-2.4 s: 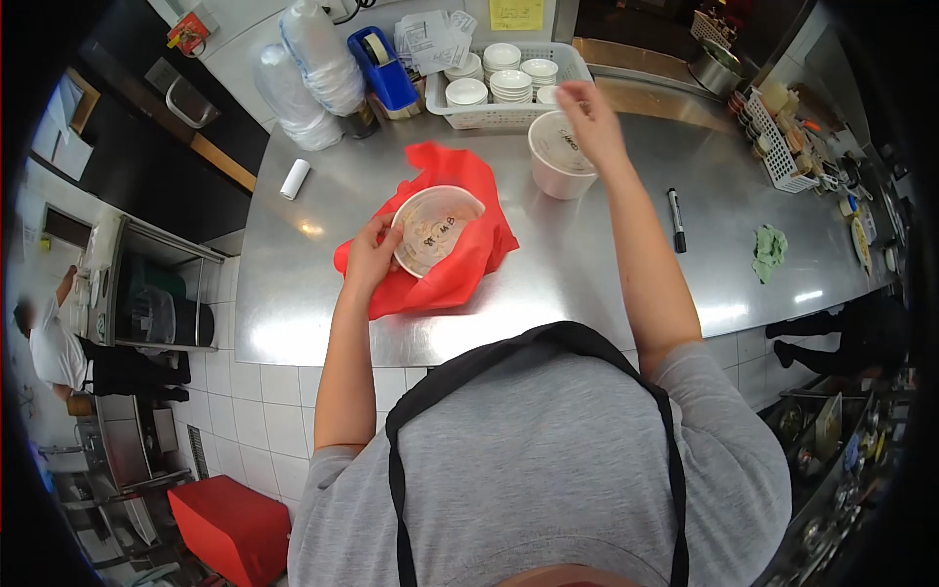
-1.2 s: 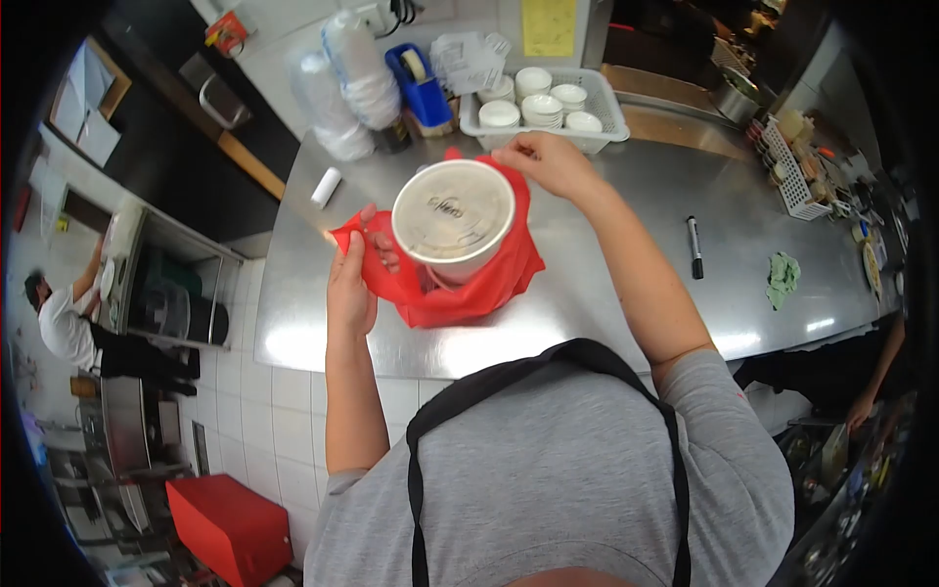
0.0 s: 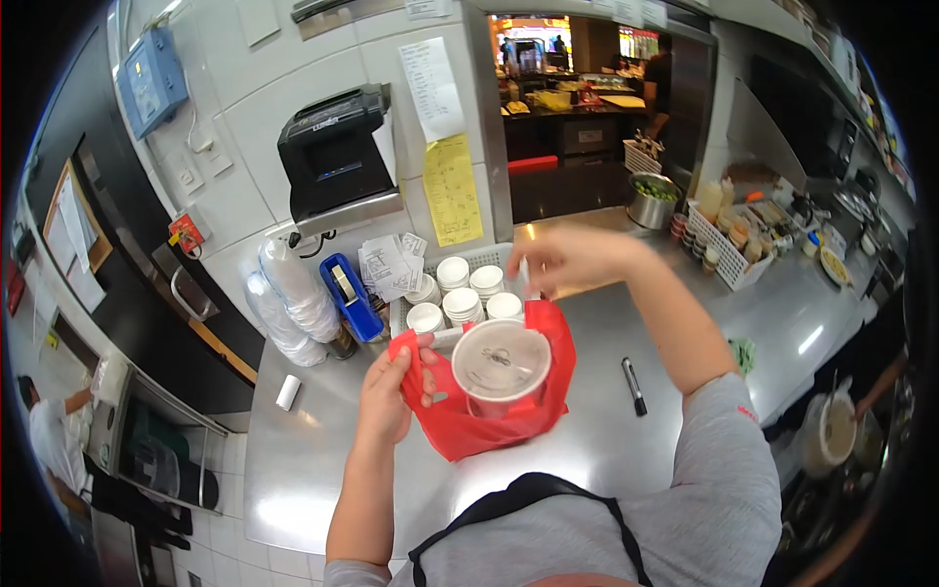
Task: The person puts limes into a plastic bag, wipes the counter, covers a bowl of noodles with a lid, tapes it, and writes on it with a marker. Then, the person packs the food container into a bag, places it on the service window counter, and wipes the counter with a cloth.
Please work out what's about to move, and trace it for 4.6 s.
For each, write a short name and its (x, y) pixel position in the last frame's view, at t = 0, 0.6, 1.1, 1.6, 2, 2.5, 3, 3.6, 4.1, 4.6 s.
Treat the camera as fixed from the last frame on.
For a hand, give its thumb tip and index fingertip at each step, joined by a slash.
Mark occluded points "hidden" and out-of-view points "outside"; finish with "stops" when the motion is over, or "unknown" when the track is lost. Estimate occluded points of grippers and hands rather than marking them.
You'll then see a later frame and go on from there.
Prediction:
red carrier bag: (484, 423) (493, 408) (455, 414) (466, 436) (516, 421) (570, 358) (595, 202) (557, 200) stops
left hand: (402, 348)/(427, 338) (393, 369)/(419, 360) (354, 380)/(376, 366) (382, 366)/(407, 355) (522, 364)/(512, 366) (486, 387)/(485, 373) (467, 465)/(456, 451) (388, 533)/(369, 536) (427, 518)/(438, 513) (420, 541)/(429, 533)
right hand: (527, 274)/(520, 263) (444, 21)/(441, 14) (394, 301)/(377, 247) (485, 391)/(499, 362) (509, 384)/(506, 356) (582, 274)/(579, 270) (587, 144)/(588, 136) (598, 195)/(603, 175) (544, 524)/(541, 521) (432, 580)/(420, 574)

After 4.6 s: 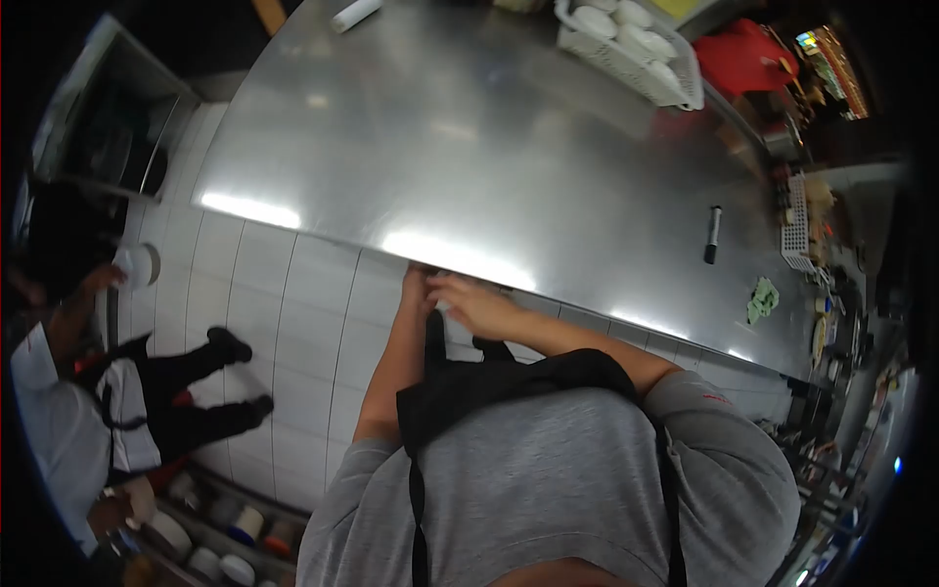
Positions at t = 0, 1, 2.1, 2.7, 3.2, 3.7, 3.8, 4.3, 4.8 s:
green cloth: (761, 299) (761, 299) (761, 299) (761, 299) (761, 299) (761, 299) (761, 299) (765, 296) (758, 177)
wrapped cutlery packet: hidden (407, 302) (737, 148) (780, 63) hidden hidden hidden hidden hidden
wrapped cutlery packet: hidden hidden (661, 169) (692, 149) (797, 110) hidden hidden hidden hidden
left hand: (420, 256)/(432, 250) (417, 305)/(425, 299) (664, 221)/(647, 182) (685, 174)/(684, 150) (736, 164)/(734, 134) (646, 188)/(647, 165) (633, 180)/(634, 156) (575, 159)/(572, 135) (574, 160)/(570, 140)
right hand: (451, 314)/(437, 299) (435, 295)/(422, 285) (737, 175)/(742, 169) (773, 63)/(785, 60) (808, 119)/(807, 114) (753, 64)/(768, 57) (766, 81)/(784, 74) (768, 288)/(772, 280) (741, 162)/(750, 157)

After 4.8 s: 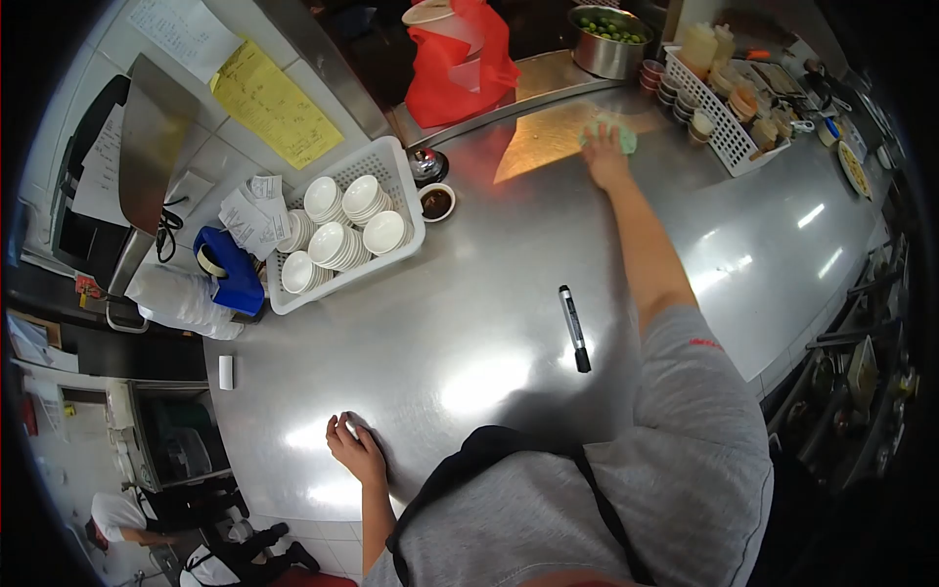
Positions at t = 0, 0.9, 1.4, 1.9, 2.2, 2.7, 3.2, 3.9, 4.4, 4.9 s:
green cloth: (616, 138) (448, 363) (457, 360) (389, 335) (397, 346) (397, 346) (397, 346) (426, 365) (435, 322) (438, 323)
black marker: (574, 327) (574, 327) (523, 452) (476, 472) (334, 420) (171, 262) hidden hidden hidden hidden
white paper roll: (226, 371) (226, 371) (226, 371) (226, 371) (226, 371) (226, 371) (226, 371) (226, 364) (253, 362) (351, 427)
left hand: (358, 429)/(345, 417) (358, 433)/(342, 420) (448, 400)/(437, 370) (385, 410)/(392, 397) (342, 465)/(331, 450) (305, 500)/(292, 494) (307, 499)/(297, 494) (226, 380)/(208, 368) (252, 380)/(241, 367) (321, 449)/(320, 425)
right hand: (583, 148)/(588, 126) (505, 311)/(499, 282) (507, 451)/(502, 428) (478, 482)/(494, 467) (322, 431)/(325, 414) (172, 264)/(165, 252) (247, 335)/(249, 324) (404, 400)/(405, 375) (388, 356)/(386, 324) (338, 449)/(337, 435)

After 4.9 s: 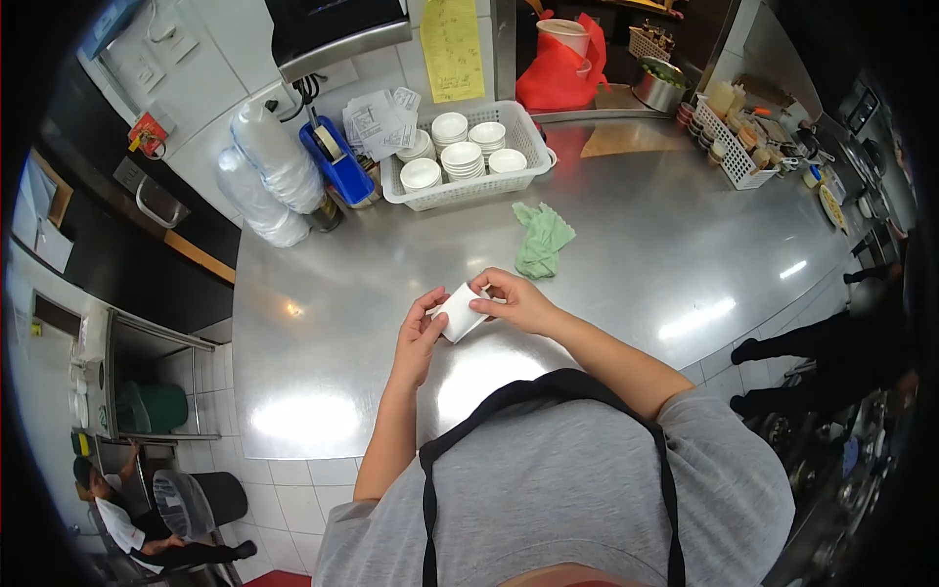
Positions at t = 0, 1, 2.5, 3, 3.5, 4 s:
white paper roll: (461, 311) (536, 299) (572, 468) outside hidden hidden
left hand: (444, 313)/(444, 291) (396, 187)/(388, 178) (562, 467)/(584, 475) (566, 489)/(575, 488) (608, 540)/(614, 532) (659, 397)/(671, 383)
right hand: (474, 306)/(473, 294) (550, 300)/(552, 296) (584, 488)/(598, 470) outside outside (632, 525)/(633, 521)

